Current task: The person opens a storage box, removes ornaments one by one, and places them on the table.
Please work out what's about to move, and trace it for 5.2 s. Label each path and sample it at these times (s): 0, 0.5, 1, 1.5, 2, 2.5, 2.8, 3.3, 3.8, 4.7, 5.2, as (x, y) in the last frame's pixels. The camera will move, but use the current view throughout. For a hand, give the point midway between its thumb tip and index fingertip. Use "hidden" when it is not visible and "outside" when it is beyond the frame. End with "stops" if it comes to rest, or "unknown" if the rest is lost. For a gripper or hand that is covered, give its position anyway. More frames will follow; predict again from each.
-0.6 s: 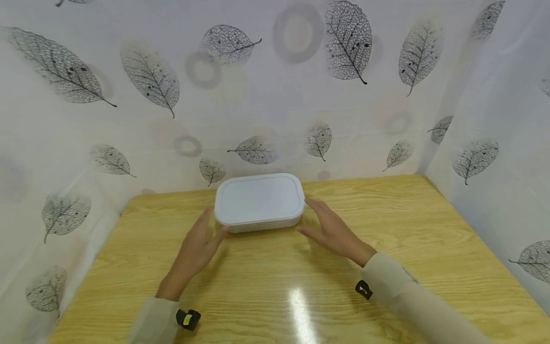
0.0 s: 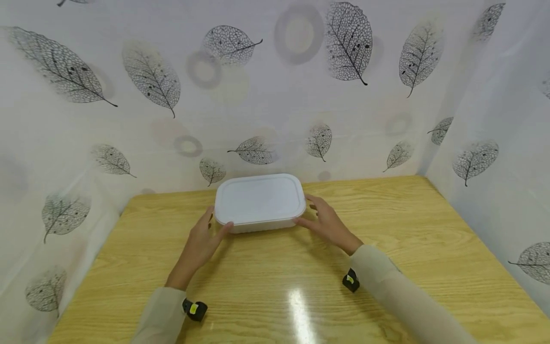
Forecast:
white plastic box lid: (260, 199) (259, 199) (259, 199) (260, 199) (259, 198) (258, 196) (257, 197) (258, 204) (259, 218) (263, 245) (265, 258)
left hand: (222, 213) (224, 214) (225, 213) (224, 213) (224, 212) (222, 211) (220, 212) (220, 221) (219, 237) (218, 268) (218, 284)
right hand: (297, 207) (296, 206) (296, 205) (295, 205) (295, 205) (294, 203) (296, 204) (300, 213) (307, 225) (316, 251) (320, 266)

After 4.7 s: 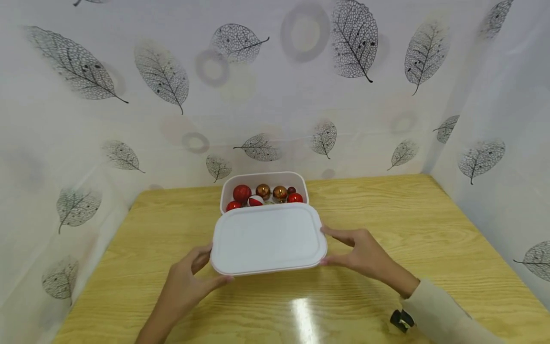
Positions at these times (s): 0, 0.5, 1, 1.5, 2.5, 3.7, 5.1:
white plastic box lid: (268, 239) (269, 252) (271, 260) stops
left hand: (224, 261) (224, 276) (226, 281) (228, 280) (227, 284) (216, 234) (221, 209)
right hand: (320, 246) (324, 261) (323, 268) (318, 268) (315, 270) (310, 227) (284, 205)

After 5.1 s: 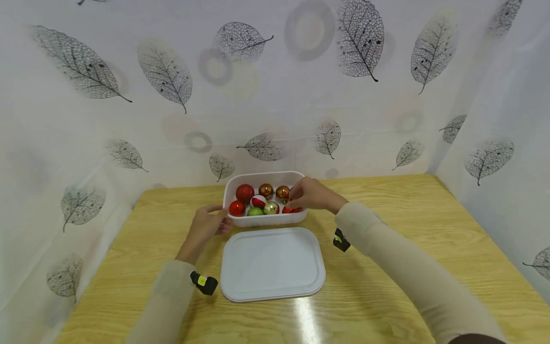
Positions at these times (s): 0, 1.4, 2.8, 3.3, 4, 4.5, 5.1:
shiny red ball ornament: (290, 209) (282, 210) (291, 199) (305, 192) (328, 193) (328, 201) (327, 206)
right hand: (288, 205) (283, 211) (289, 199) (304, 192) (326, 191) (327, 198) (326, 202)

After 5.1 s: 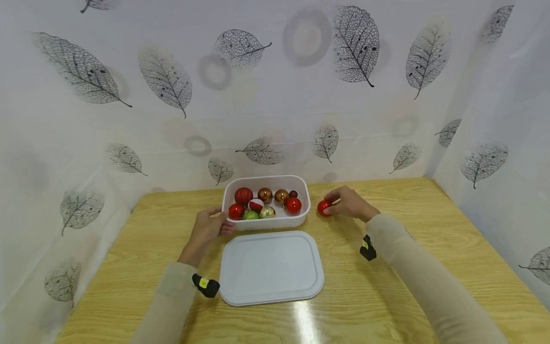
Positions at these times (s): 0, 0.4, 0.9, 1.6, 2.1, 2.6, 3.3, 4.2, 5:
shiny red ball ornament: (293, 205) (293, 205) (293, 205) (293, 205) (293, 205) (291, 206) (282, 208) (280, 206) (289, 196)
right hand: (324, 205) (326, 204) (326, 193) (302, 191) (291, 199) (290, 204) (283, 208) (278, 210) (287, 199)

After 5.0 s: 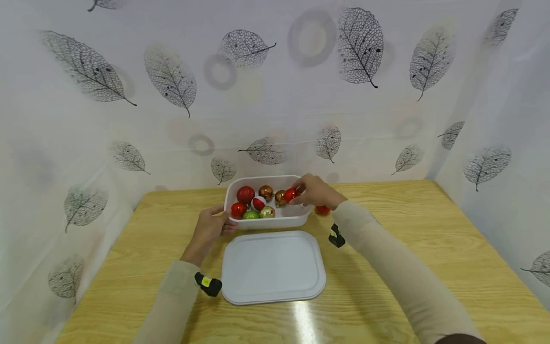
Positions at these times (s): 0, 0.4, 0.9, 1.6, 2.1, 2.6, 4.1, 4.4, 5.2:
shiny red ball ornament: (291, 196) (300, 191) (321, 183) (343, 191) (346, 201) stops
right hand: (290, 199) (299, 194) (320, 185) (343, 192) (346, 202) (345, 205) (334, 188) (318, 189) (287, 199)

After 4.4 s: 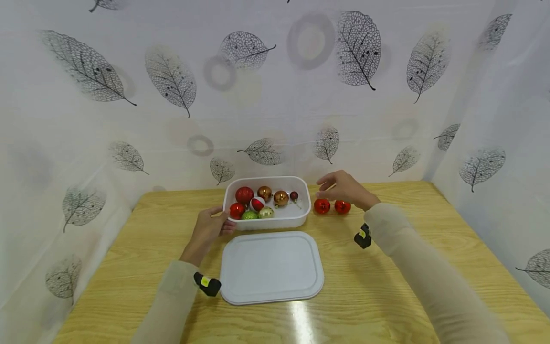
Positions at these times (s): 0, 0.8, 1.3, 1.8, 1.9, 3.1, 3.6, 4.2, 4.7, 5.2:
pale gold ball ornament: (266, 213) (266, 213) (266, 213) (265, 213) (265, 213) (267, 210) (272, 203) (283, 193) (301, 184) (320, 180)
right hand: (316, 190) (286, 200) (276, 207) (269, 212) (268, 213) (264, 212) (272, 207) (283, 192) (300, 186) (319, 183)

